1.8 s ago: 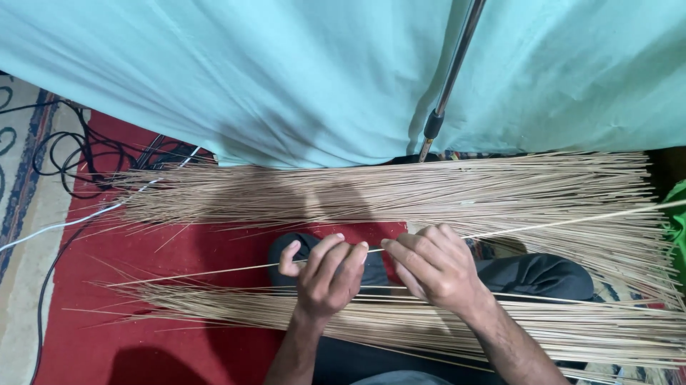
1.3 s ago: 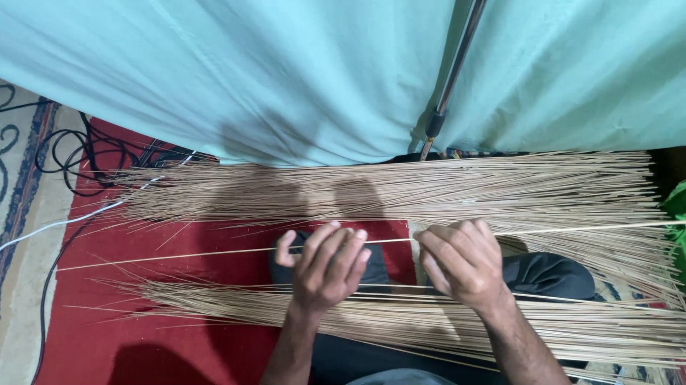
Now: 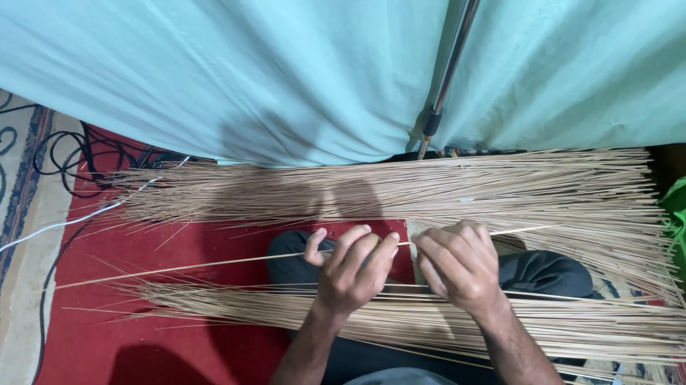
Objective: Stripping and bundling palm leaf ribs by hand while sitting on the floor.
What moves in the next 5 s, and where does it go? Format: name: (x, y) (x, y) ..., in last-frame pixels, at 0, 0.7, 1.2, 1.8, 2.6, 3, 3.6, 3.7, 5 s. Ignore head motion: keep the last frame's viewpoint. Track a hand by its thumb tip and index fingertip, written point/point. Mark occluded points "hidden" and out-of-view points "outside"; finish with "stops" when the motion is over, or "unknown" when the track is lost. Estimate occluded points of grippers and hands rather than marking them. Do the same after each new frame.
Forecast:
single palm leaf rib: (359, 247) (362, 238) (373, 229) (394, 226) (411, 267) (412, 282) hidden hidden hidden
slim bundle of palm ribs: (397, 320) (397, 320) (397, 320) (397, 320) (397, 320) (397, 320) (404, 307) (407, 306) (414, 320)
left hand: (390, 241)/(399, 234) (352, 238)/(357, 234) (354, 231)/(356, 225) (342, 228)/(347, 224) (312, 264)/(314, 262) (319, 289)/(321, 287) (362, 342)/(377, 289) (364, 325)/(372, 299) (385, 343)/(392, 314)
right hand: (422, 243)/(417, 241) (472, 231)/(468, 227) (484, 231)/(481, 228) (478, 228)/(478, 226) (479, 280)/(477, 271) (486, 298)/(485, 289) (461, 365)/(447, 288) (457, 343)/(443, 293) (462, 341)/(447, 307)

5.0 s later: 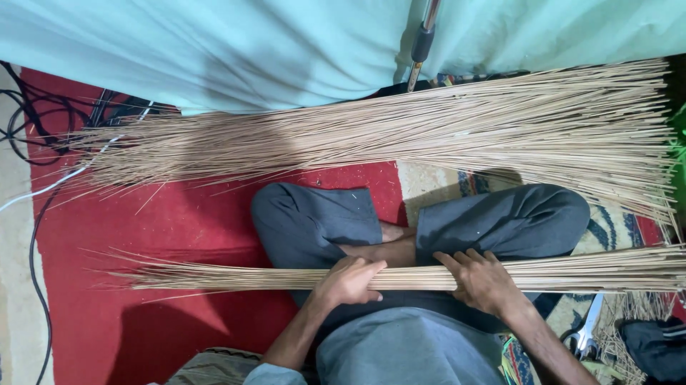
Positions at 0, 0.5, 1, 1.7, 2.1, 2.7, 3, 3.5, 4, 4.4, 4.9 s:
slim bundle of palm ribs: (405, 278) (389, 296) stops
single palm leaf rib: hidden hidden hidden (368, 141) (370, 198) (366, 191) (369, 210) (369, 208) (330, 205) (311, 206) (283, 222)
left hand: (379, 298)/(385, 269) (362, 155)/(361, 147) (345, 161)/(346, 153) (278, 159)/(286, 153) (279, 202)/(295, 195) (254, 209)/(258, 205) (349, 208)/(358, 207) (358, 212)/(356, 199) (339, 209)/(333, 198) (299, 204)/(306, 205) (340, 204)/(346, 205)
right hand: (456, 290)/(441, 258) (428, 162)/(424, 153) (407, 146)/(406, 143) (479, 122)/(477, 114) (383, 197)/(376, 189) (438, 184)/(431, 177) (385, 218)/(379, 204) (406, 206)/(403, 197) (428, 194)/(424, 187) (443, 179)/(443, 173) (398, 210)/(393, 196)

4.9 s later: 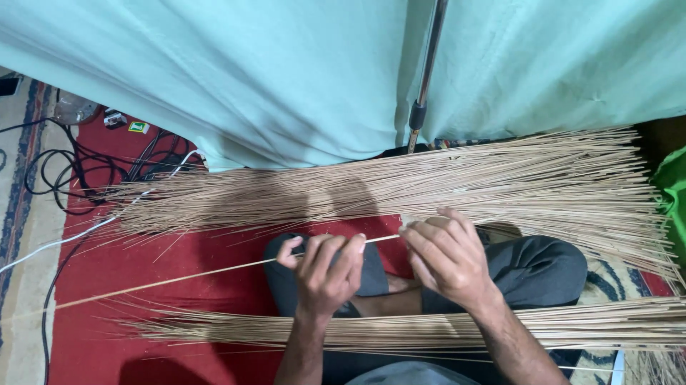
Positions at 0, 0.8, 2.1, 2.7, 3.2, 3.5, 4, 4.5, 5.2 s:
single palm leaf rib: (305, 253) (338, 245) (386, 246) (396, 249) (420, 244) (431, 255) (443, 255) (418, 252) (397, 303)
left hand: (356, 239)/(362, 239) (359, 242)/(360, 243) (381, 247)/(377, 244) (374, 249)/(367, 249) (342, 244)/(333, 245) (361, 252)/(354, 250) (336, 251)/(330, 255) (261, 259)/(256, 260) (251, 311)/(245, 308)
right hand: (409, 245)/(405, 231) (453, 233)/(451, 230) (428, 246)/(429, 244) (419, 249)/(421, 246) (443, 245)/(445, 242) (413, 258)/(412, 250) (418, 261)/(414, 249) (455, 261)/(454, 254) (516, 307)/(512, 306)

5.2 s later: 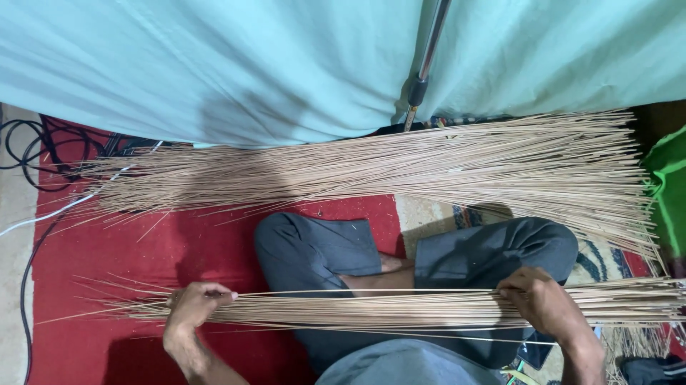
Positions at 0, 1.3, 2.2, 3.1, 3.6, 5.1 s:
single palm leaf rib: hidden hidden (411, 154) (409, 226) (387, 236) (328, 231)
left hand: (238, 299)/(231, 296) (345, 197)/(345, 192) (304, 178)/(305, 172) (309, 238)/(319, 232) (361, 241)/(364, 231) (328, 228)/(328, 227)
right hand: (502, 293)/(499, 291) (416, 180)/(412, 175) (457, 151)/(448, 151) (389, 239)/(378, 225) (386, 241)/(380, 232) (433, 211)/(432, 205)

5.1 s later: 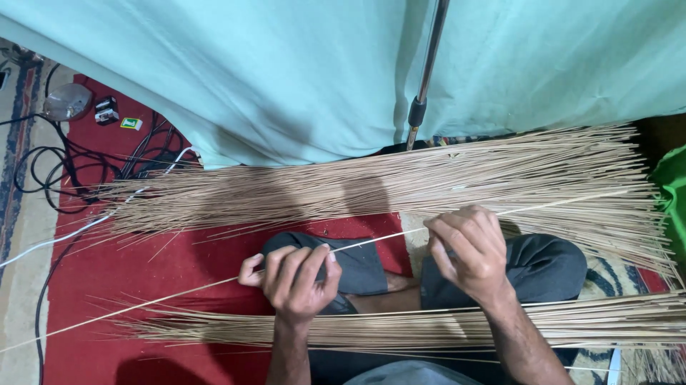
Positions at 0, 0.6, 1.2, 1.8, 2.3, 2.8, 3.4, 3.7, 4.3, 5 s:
single palm leaf rib: (327, 251) (306, 255) (294, 257) (292, 259) (319, 248) (351, 239) (374, 234) (389, 243) (428, 246) (457, 249)
left hand: (326, 248)/(327, 247) (326, 245)/(328, 245) (340, 245)/(337, 239) (351, 244)/(350, 245) (350, 245)/(349, 241) (366, 245)/(362, 235) (346, 239)/(344, 236) (370, 244)/(366, 244) (378, 246)/(375, 245) (344, 251)/(345, 253)
right hand: (431, 230)/(429, 225) (437, 228)/(435, 219) (430, 237)/(424, 226) (437, 240)/(431, 230) (443, 236)/(440, 230) (442, 236)/(440, 231) (451, 231)/(448, 228) (415, 243)/(413, 239) (413, 245)/(412, 244) (413, 249)/(414, 248)

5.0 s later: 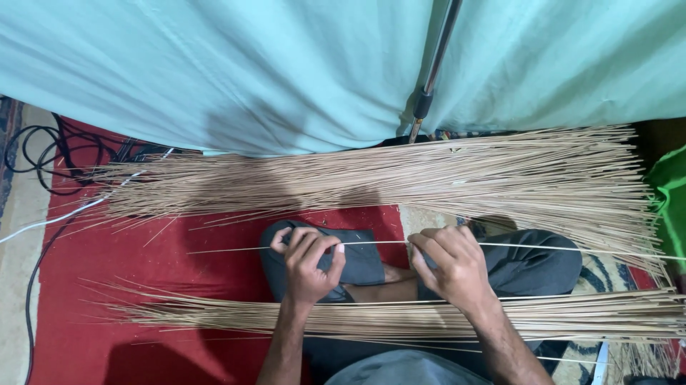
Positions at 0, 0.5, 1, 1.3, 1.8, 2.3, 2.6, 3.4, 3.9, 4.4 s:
single palm leaf rib: (456, 243) (414, 258) (399, 298) hidden hidden hidden hidden hidden hidden hidden
single palm leaf rib: hidden hidden hidden hidden hidden hidden hidden (399, 197) (398, 229) (368, 235)
left hand: (343, 243)/(343, 245) (243, 267)/(240, 261) (241, 307)/(237, 303) (245, 307)/(241, 299) (355, 218)/(356, 213) (357, 210)/(354, 203) (342, 196)/(341, 195) (234, 216)/(242, 211) (299, 228)/(306, 222) (336, 237)/(340, 228)
right hand: (411, 242)/(412, 242) (475, 269)/(471, 260) (526, 301)/(518, 294) (527, 298)/(518, 285) (399, 207)/(402, 205) (424, 201)/(420, 201) (425, 186)/(424, 186) (439, 199)/(437, 185) (393, 235)/(386, 223) (400, 241)/(395, 230)

